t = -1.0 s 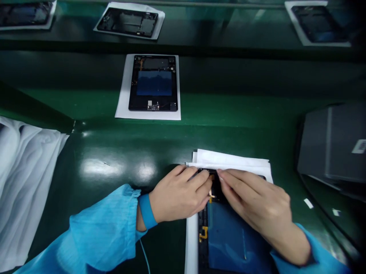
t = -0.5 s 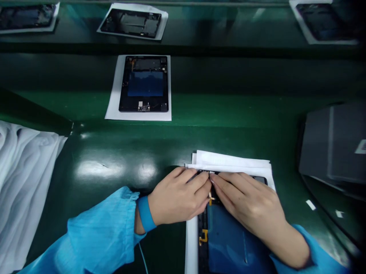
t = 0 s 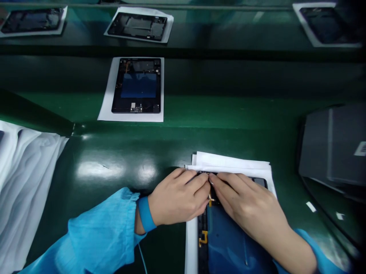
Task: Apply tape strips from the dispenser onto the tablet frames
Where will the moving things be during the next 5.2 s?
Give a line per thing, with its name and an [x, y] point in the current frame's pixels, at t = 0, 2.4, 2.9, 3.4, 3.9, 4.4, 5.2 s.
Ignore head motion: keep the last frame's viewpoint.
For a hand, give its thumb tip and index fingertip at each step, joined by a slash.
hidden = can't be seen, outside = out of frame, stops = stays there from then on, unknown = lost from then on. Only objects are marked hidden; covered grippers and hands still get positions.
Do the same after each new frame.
black tablet frame with blue film: [137, 85] [241, 242] [236, 235] stops
white protective sheet: [134, 90] [238, 243] [233, 236] stops
small white tape strip: hidden outside [283, 206] [285, 209] [279, 212] [278, 219] [271, 193]
left hand: [210, 200]/[210, 184] outside [264, 203]/[260, 204] [275, 204]/[269, 198] [276, 203]/[267, 201] [269, 218]/[266, 197] [269, 220]/[267, 199]
right hand: [220, 185]/[211, 177] outside [289, 207]/[280, 194] [289, 208]/[278, 192] [281, 211]/[269, 190] [285, 219]/[271, 198] [276, 197]/[277, 191]

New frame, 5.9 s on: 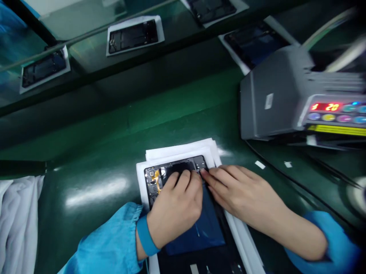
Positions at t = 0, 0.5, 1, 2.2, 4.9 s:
black tablet frame with blue film: [257, 44] [257, 44] [257, 44] [257, 44] [180, 172]
white protective sheet: [257, 46] [257, 46] [257, 46] [257, 46] [182, 174]
small white tape strip: [202, 176] [192, 168] [73, 169] stops
small white tape strip: hidden outside hidden [149, 178] hidden
left hand: [196, 194]/[200, 177] [197, 187]/[206, 173] [160, 206]/[158, 185] [158, 206]/[156, 183] unknown
right hand: [211, 184]/[201, 173] outside unknown

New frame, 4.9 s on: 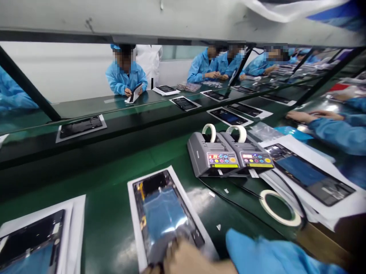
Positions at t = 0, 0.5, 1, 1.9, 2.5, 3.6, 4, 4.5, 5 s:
black tablet frame with blue film: [166, 215] [175, 236] [178, 250] [179, 259] stops
white protective sheet: [167, 217] [177, 236] [181, 252] [182, 260] stops
small white tape strip: [220, 172] [220, 172] [212, 196] [184, 210] [188, 214] [190, 223] [188, 222] [182, 207] [180, 204]
right hand: [169, 262]/[172, 264] [233, 182]/[232, 175] [212, 196]/[210, 195] [187, 206]/[181, 203] [190, 206]/[183, 203] [190, 219]/[184, 210] [189, 219]/[182, 209] [185, 205]/[182, 203] [184, 205]/[182, 203]

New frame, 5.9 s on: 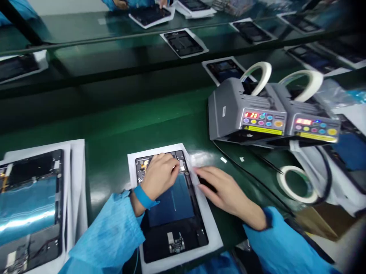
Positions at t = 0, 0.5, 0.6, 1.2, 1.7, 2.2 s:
small white tape strip: [294, 145] [297, 144] [301, 149] [145, 177] [130, 166] [129, 167]
left hand: [179, 166]/[179, 169] [178, 164]/[178, 169] [179, 165]/[178, 169] [154, 190]/[148, 171] [151, 188]/[149, 173] [151, 187]/[147, 174]
right hand: [202, 181]/[197, 168] [294, 146]/[300, 148] [300, 146]/[302, 150] [161, 177]/[155, 172] [149, 167]/[145, 162] [148, 169]/[146, 166]

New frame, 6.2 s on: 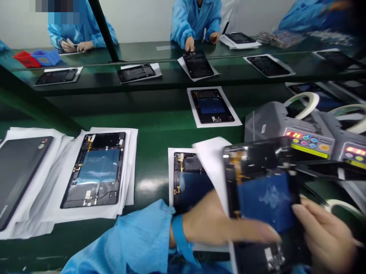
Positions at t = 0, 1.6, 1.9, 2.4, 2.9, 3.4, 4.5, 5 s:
black tablet frame with blue film: [264, 204] [208, 202] stops
white protective sheet: [220, 179] [209, 201] stops
small white tape strip: hidden [269, 175] [201, 162] [187, 160] [187, 161] [186, 161] [191, 158] [191, 158]
small white tape strip: hidden hidden hidden hidden hidden hidden [291, 149] [237, 174]
left hand: [279, 233]/[273, 189] [190, 170]/[193, 163] [187, 179]/[187, 164] [188, 180]/[188, 167] [188, 180]/[187, 168] [184, 177]/[186, 163] [186, 166]/[190, 158] [218, 178]/[216, 171]
right hand: [282, 208]/[273, 205] [265, 189]/[259, 183] [205, 165]/[201, 163] [191, 163]/[190, 162] [190, 164]/[188, 162] [191, 167]/[188, 164] [290, 156]/[294, 150] [245, 176]/[242, 172]

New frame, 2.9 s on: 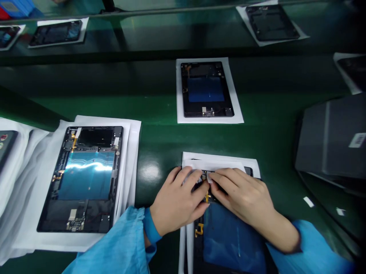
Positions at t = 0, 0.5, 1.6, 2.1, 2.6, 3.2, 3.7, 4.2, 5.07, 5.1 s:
small white tape strip: [209, 177] [207, 175] [215, 172] stops
small white tape strip: hidden hidden outside [292, 210] [331, 221] [327, 227] [283, 213] [273, 215] [269, 215] [270, 208]
left hand: [208, 204]/[207, 184] [203, 197]/[207, 178] [209, 186]/[215, 173] [258, 210]/[255, 198] [279, 207]/[275, 209] [273, 204]/[267, 206] [272, 205]/[270, 206] [267, 202]/[266, 208] [256, 200]/[251, 205] [255, 200]/[251, 205]
right hand: [213, 180]/[210, 176] [213, 183]/[208, 177] outside [307, 215]/[300, 208] [337, 222]/[328, 212] [337, 229]/[325, 218] [293, 214]/[276, 195] [277, 214]/[263, 191] [274, 216]/[269, 200] [276, 214]/[271, 199]

